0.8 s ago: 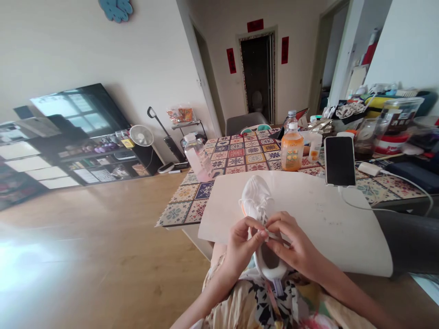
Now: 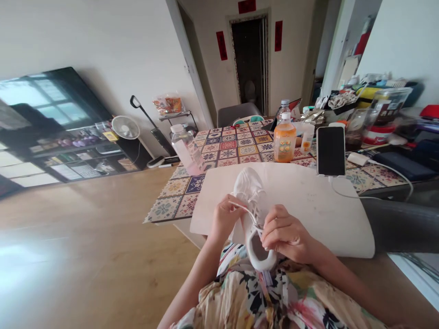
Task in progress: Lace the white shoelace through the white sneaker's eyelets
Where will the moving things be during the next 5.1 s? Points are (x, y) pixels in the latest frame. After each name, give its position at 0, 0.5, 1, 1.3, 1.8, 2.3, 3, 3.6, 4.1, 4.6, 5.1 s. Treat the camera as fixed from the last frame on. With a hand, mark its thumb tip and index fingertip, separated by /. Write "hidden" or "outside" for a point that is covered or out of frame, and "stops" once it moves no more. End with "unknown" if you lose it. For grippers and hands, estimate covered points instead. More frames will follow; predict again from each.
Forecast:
white shoelace: (254, 219) (260, 227) (257, 232) (258, 232) (260, 225) (260, 234) (257, 229) (265, 243) (261, 242) (267, 249) (260, 242)
left hand: (245, 208)/(244, 212) (259, 245)/(255, 226) (252, 239)/(255, 236) (252, 239)/(256, 233) (256, 236)/(255, 234) (263, 241)/(260, 237) (201, 265)/(206, 263) (274, 259)/(268, 253) (274, 268)/(268, 259) (276, 265)/(268, 256) (265, 245)/(262, 245)
right hand: (266, 242)/(267, 253) (269, 249)/(270, 262) (267, 233)/(260, 233) (271, 234)/(265, 234) (268, 227)/(268, 234) (265, 237)/(268, 241) unknown

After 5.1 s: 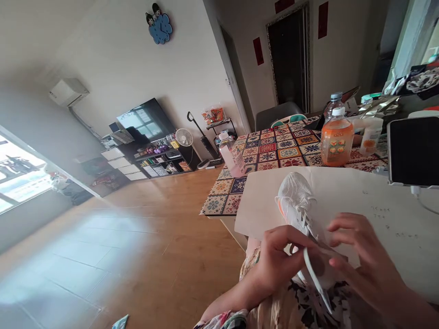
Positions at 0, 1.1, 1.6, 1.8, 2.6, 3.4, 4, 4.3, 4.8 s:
white shoelace: (310, 249) (305, 224) (303, 229) (303, 229) (306, 228) stops
left hand: (317, 253)/(312, 252) (278, 214)/(273, 218) (262, 216)/(259, 217) (263, 222)/(267, 226) (294, 235)/(286, 244) (298, 232)/(300, 241) (309, 233)/(306, 220) (308, 233)/(306, 234) (308, 235)/(307, 232)
right hand: (332, 259)/(332, 259) (348, 244)/(359, 257) (383, 259)/(396, 269) (359, 257)/(361, 262) (333, 236)/(330, 241) (319, 228)/(316, 233) (310, 236)/(308, 234) (315, 232)/(312, 236) (314, 234)/(305, 226)

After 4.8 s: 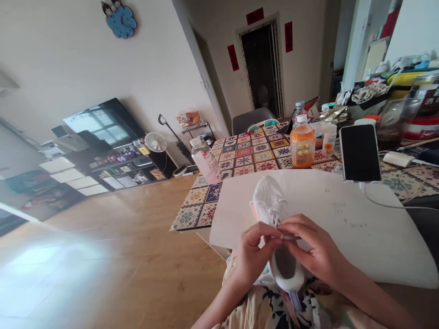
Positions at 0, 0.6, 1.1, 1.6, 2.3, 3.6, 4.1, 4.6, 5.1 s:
white shoelace: (282, 235) (282, 237) (279, 235) (275, 233) (283, 244) (280, 245) (284, 241) (290, 256) (288, 251)
left hand: (280, 242)/(280, 239) (281, 240)/(282, 237) (280, 234)/(278, 238) (272, 221)/(269, 226) (284, 258)/(279, 245) (244, 260)/(244, 261) (272, 285)/(276, 273) (301, 276)/(292, 274) (293, 274)/(299, 278)
right hand: (286, 240)/(277, 233) (285, 238)/(282, 246) (288, 248)/(283, 252) (290, 262)/(292, 267) unknown

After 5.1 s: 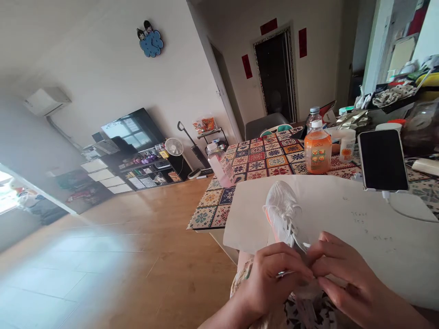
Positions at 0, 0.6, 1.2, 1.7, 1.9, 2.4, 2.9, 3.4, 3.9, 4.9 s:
white shoelace: (302, 254) (301, 253) (291, 240) (292, 239) (293, 239) (293, 240) (293, 236) (294, 236) (294, 236) (288, 236)
left hand: (308, 277)/(314, 282) (291, 252)/(287, 255) (243, 236)/(246, 238) (287, 238)/(286, 242) (281, 237)/(281, 244) (273, 245)/(269, 252) (293, 246)/(292, 248) (297, 244)/(293, 244) (294, 243)/(294, 241) (284, 221)/(276, 216)
right hand: (317, 274)/(313, 285) (317, 259)/(317, 266) (349, 256)/(349, 254) (309, 258)/(319, 267) (315, 260)/(322, 266) (327, 254)/(328, 259) (295, 238)/(292, 242) (300, 241)/(298, 243) (297, 240)/(292, 241) (298, 261)/(302, 271)

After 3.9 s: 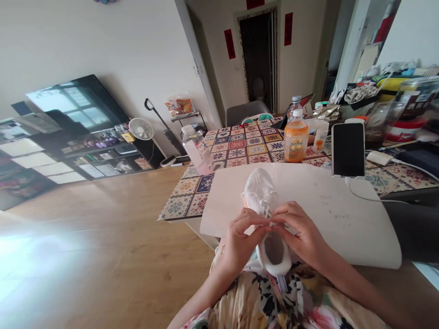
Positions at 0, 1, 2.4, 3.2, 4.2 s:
white shoelace: (270, 222) (264, 222) (269, 234) (269, 232) (280, 247)
left hand: (270, 229)/(271, 227) (261, 208)/(254, 204) (266, 245)/(267, 234) (274, 246)/(269, 241) (287, 275)/(286, 251)
right hand: (273, 226)/(268, 227) (273, 245)/(276, 254) (281, 237)/(276, 241) (280, 237)/(280, 243) (292, 254)/(287, 254)

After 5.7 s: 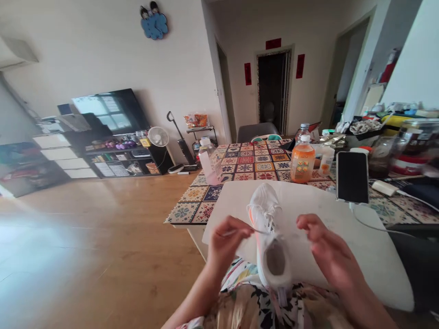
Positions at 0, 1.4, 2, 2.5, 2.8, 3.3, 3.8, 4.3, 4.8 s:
white shoelace: (270, 231) (276, 236) (273, 232) (276, 234) (273, 234) (273, 237) (273, 238) (274, 235) (277, 244)
left hand: (251, 231)/(244, 237) (258, 247)/(257, 253) (277, 241)/(271, 227) (277, 240)/(272, 239) (272, 237)/(268, 240) (275, 241)/(274, 240) (273, 236)/(272, 241) (262, 219)/(263, 224) (273, 255)/(270, 239)
right hand: (311, 244)/(311, 252) (300, 244)/(297, 249) (278, 241)/(267, 235) (280, 235)/(278, 236) (276, 240)/(273, 231) (274, 244)/(271, 245) (280, 247)/(275, 249) (282, 257)/(282, 267) (284, 256)/(283, 265)

